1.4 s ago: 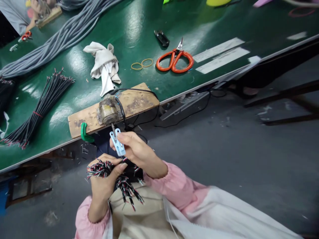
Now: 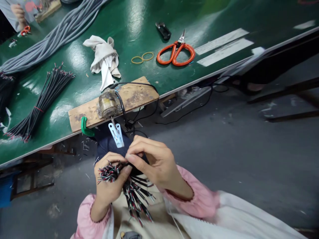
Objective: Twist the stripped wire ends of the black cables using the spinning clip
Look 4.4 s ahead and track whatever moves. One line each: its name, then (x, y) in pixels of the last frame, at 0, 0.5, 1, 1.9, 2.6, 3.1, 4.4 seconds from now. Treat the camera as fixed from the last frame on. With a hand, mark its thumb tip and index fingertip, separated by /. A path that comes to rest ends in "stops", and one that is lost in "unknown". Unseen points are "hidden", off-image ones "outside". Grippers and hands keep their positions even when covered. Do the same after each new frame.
bundle of black cables with stripped ends: (123, 181) (118, 180) (114, 176) (124, 173) (128, 177) (121, 176) (114, 169)
left hand: (130, 163)/(127, 166) (126, 164)/(126, 169) (121, 159)/(122, 162) (133, 158)/(136, 167) (136, 161)/(136, 166) (126, 159)/(128, 164) (121, 151)/(121, 156)
right hand: (125, 154)/(126, 163) (124, 155)/(120, 161) (117, 127)/(117, 139) (127, 151)/(128, 157) (129, 153)/(137, 164) (135, 156)/(125, 161) (123, 125)/(116, 141)

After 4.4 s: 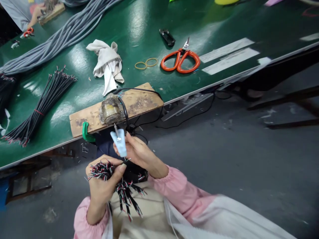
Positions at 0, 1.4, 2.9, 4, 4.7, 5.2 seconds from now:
bundle of black cables with stripped ends: (116, 179) (120, 185) (118, 176) (120, 182) (115, 175) (119, 173)
right hand: (126, 133)/(118, 147) (128, 158)/(126, 166) (123, 127)/(115, 149) (124, 159)/(127, 167) (118, 123)/(121, 144) (117, 130)/(112, 149)

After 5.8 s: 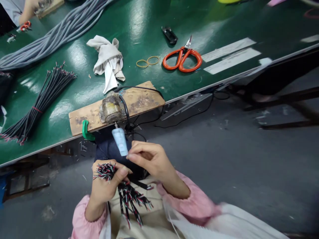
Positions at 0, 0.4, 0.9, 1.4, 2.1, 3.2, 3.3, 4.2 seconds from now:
bundle of black cables with stripped ends: (119, 182) (121, 182) (119, 181) (117, 182) (119, 171) (121, 183) (120, 183) (115, 182)
left hand: (127, 165)/(129, 176) (127, 165)/(123, 169) (121, 162)/(122, 170) (128, 170)/(124, 173) (124, 155)/(121, 163) (126, 164)/(124, 171) (124, 164)/(124, 171) (119, 165)/(119, 169)
right hand: (123, 156)/(126, 161) (123, 157)/(125, 167) (120, 162)/(118, 162) (129, 166)/(126, 170) (120, 129)/(111, 146) (128, 158)/(131, 169) (131, 159)/(130, 168) (126, 162)/(122, 168)

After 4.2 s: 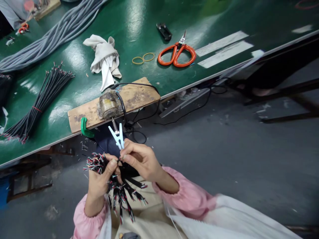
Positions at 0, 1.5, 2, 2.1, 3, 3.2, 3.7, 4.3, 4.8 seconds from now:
bundle of black cables with stripped ends: (114, 175) (116, 177) (116, 177) (116, 177) (115, 168) (116, 167) (118, 176) (119, 177) (116, 178)
left hand: (117, 158)/(118, 163) (120, 158)/(119, 164) (120, 157)/(119, 164) (120, 157)/(120, 164) (122, 154)/(116, 156) (123, 152)/(120, 157) (124, 159)/(127, 168) (124, 158)/(122, 166) (126, 162)/(125, 169)
right hand: (124, 155)/(121, 161) (125, 154)/(117, 158) (119, 156)/(119, 159) (122, 152)/(121, 158) (117, 125)/(109, 138) (119, 121)/(110, 140) (126, 149)/(129, 155) (127, 154)/(129, 163) (128, 160)/(126, 167)

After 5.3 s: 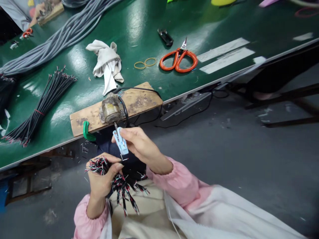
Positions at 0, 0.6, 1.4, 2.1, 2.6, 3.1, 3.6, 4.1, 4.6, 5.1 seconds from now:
bundle of black cables with stripped ends: (115, 177) (118, 179) (123, 184) (118, 183) (118, 174) (127, 184) (127, 183) (123, 182) (122, 183) (119, 185)
left hand: (122, 159)/(120, 163) (125, 161)/(125, 169) (127, 164)/(127, 169) (125, 166)/(123, 167) (123, 158)/(123, 161) (138, 167)/(132, 176) (129, 166)/(125, 172) (124, 164)/(123, 173) (127, 164)/(124, 169) (128, 165)/(124, 170)
right hand: (116, 128)/(116, 145) (126, 138)/(124, 147) (134, 163)/(130, 170) (128, 137)/(121, 146) (123, 125)/(116, 144) (123, 164)/(124, 167) (132, 158)/(134, 169) (126, 159)/(122, 163) (130, 161)/(128, 166) (124, 140)/(121, 149)

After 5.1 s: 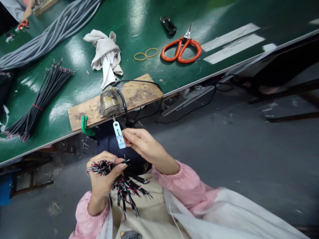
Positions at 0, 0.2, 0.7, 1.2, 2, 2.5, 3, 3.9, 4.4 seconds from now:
bundle of black cables with stripped ends: (118, 178) (114, 171) (118, 170) (125, 177) (119, 173) (120, 172) (128, 180) (123, 179) (122, 177)
left hand: (127, 159)/(122, 163) (121, 155)/(117, 157) (124, 153)/(120, 157) (130, 161)/(128, 165) (122, 153)/(121, 157) (124, 152)/(123, 157) (133, 160)/(125, 170) (125, 157)/(126, 162) (125, 157)/(127, 161)
right hand: (123, 134)/(120, 144) (115, 121)/(112, 138) (126, 123)/(119, 138) (128, 152)/(131, 161) (121, 122)/(107, 138) (125, 121)/(115, 138) (124, 156)/(123, 163) (129, 147)/(128, 158) (124, 149)/(126, 157)

